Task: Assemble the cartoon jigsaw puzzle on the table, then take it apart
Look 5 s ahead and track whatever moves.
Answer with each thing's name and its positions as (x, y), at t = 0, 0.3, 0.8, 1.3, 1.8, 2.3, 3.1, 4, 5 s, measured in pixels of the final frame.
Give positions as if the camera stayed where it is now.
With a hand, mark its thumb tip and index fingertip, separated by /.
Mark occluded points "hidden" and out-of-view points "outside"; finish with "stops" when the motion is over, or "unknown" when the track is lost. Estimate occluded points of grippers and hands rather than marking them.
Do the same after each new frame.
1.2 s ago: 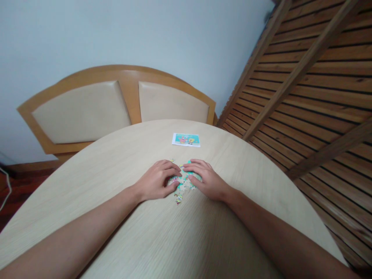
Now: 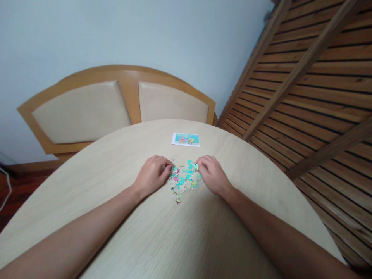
left hand: (171, 166)/(173, 168) (167, 166)/(169, 169) (177, 175)/(179, 172) (184, 188)/(184, 185) (183, 186)/(184, 186) (183, 185)/(184, 185) (180, 181)/(183, 182) (167, 165)/(170, 166) (168, 170)/(170, 170)
right hand: (198, 164)/(196, 170) (198, 168)/(200, 173) (199, 176)/(199, 174) (209, 172)/(208, 175) (203, 175)/(201, 173) (204, 172)/(205, 173) (191, 177)/(188, 172) (193, 174)/(192, 175) (213, 180)/(211, 185)

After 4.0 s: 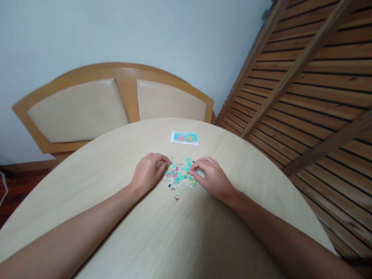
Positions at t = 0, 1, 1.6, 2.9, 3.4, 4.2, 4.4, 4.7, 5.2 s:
pile of small colorful jigsaw pieces: (181, 175) (185, 176) (185, 175) (188, 176) (188, 175) (188, 176) (189, 176) (184, 175) (185, 176)
left hand: (166, 163)/(169, 164) (167, 168)/(169, 168) (170, 168)/(172, 168) (179, 181)/(181, 177) (179, 183)/(182, 178) (177, 183)/(179, 179) (177, 182)/(180, 180) (178, 180)/(179, 178) (177, 178)/(178, 177)
right hand: (191, 171)/(191, 173) (212, 177)/(209, 182) (202, 176)/(200, 178) (201, 166)/(200, 167) (202, 171)/(198, 172) (208, 164)/(206, 165) (209, 164)/(205, 165) (190, 182)/(188, 176) (198, 178)/(190, 176)

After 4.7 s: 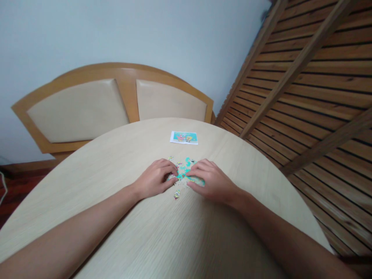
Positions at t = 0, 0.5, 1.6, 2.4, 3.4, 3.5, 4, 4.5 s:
left hand: (177, 179)/(178, 177) (176, 177)/(178, 176) (170, 178)/(179, 173) (175, 175)/(179, 173) (179, 174)/(179, 172) (181, 175)/(179, 173) (185, 179)/(182, 179) (181, 174)/(182, 175)
right hand: (189, 181)/(187, 175) (197, 177)/(189, 175) (196, 181)/(197, 182) (189, 187)/(185, 183) (189, 188)/(191, 189) (188, 184)/(189, 184) (190, 182)/(190, 185) (202, 184)/(204, 188)

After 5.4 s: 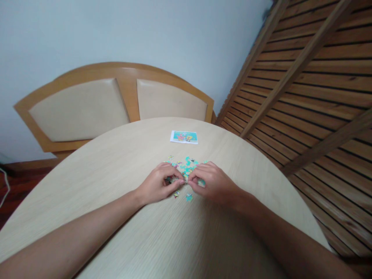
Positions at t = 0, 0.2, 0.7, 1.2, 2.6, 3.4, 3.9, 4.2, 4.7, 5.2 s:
pile of small colorful jigsaw pieces: (186, 173) (185, 174) (184, 177) stops
left hand: (184, 181)/(183, 182) (177, 172)/(179, 174) (177, 181)/(178, 175) (177, 181)/(176, 177) (165, 172)/(168, 169) (175, 176)/(181, 172) (165, 176)/(171, 169) (169, 174)/(174, 170) (172, 176)/(177, 170) (171, 171)/(175, 169)
right hand: (190, 182)/(191, 185) (191, 188)/(193, 192) (187, 187)/(187, 185) (186, 185)/(187, 184) (193, 178)/(193, 180) (187, 185)/(179, 175) (187, 186)/(179, 173) (189, 184)/(181, 173) (190, 180)/(183, 170) (189, 181)/(179, 172)

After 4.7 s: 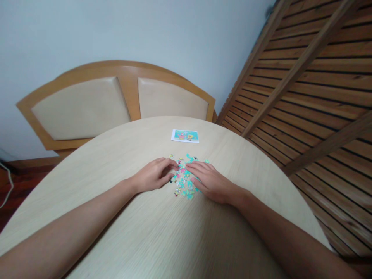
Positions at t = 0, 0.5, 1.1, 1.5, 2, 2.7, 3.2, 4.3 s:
left hand: (173, 174)/(178, 168) (172, 170)/(176, 167) (171, 172)/(175, 169) (172, 167)/(175, 167) (171, 166)/(173, 157) (177, 176)/(180, 161) (174, 171)/(177, 158) (174, 171)/(177, 159)
right hand: (191, 179)/(184, 168) (190, 179)/(180, 171) (192, 176)/(184, 167) (191, 177)/(191, 162) (191, 177)/(193, 160) (177, 217)/(176, 178) (184, 190)/(188, 165) (186, 214)/(175, 185)

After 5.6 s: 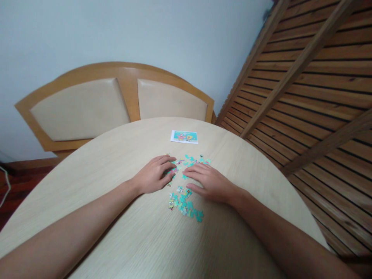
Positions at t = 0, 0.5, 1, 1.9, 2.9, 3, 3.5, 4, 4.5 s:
pile of small colorful jigsaw pieces: (185, 187) (185, 186) (184, 187) (185, 169) (179, 163) (179, 162) (178, 166) (182, 162) (184, 162)
left hand: (175, 174)/(178, 169) (175, 175)/(181, 164) (178, 178)/(179, 160) (179, 178)/(178, 157) (176, 172)/(176, 155) (177, 172)/(177, 156) (179, 175)/(176, 154) (178, 169)/(179, 154) (177, 169)/(169, 153)
right hand: (187, 186)/(182, 176) (191, 175)/(189, 163) (184, 194)/(183, 166) (188, 187)/(194, 161) (178, 168)/(180, 154) (178, 164)/(182, 151) (178, 160)/(175, 151) (186, 170)/(186, 157) (191, 176)/(198, 157)

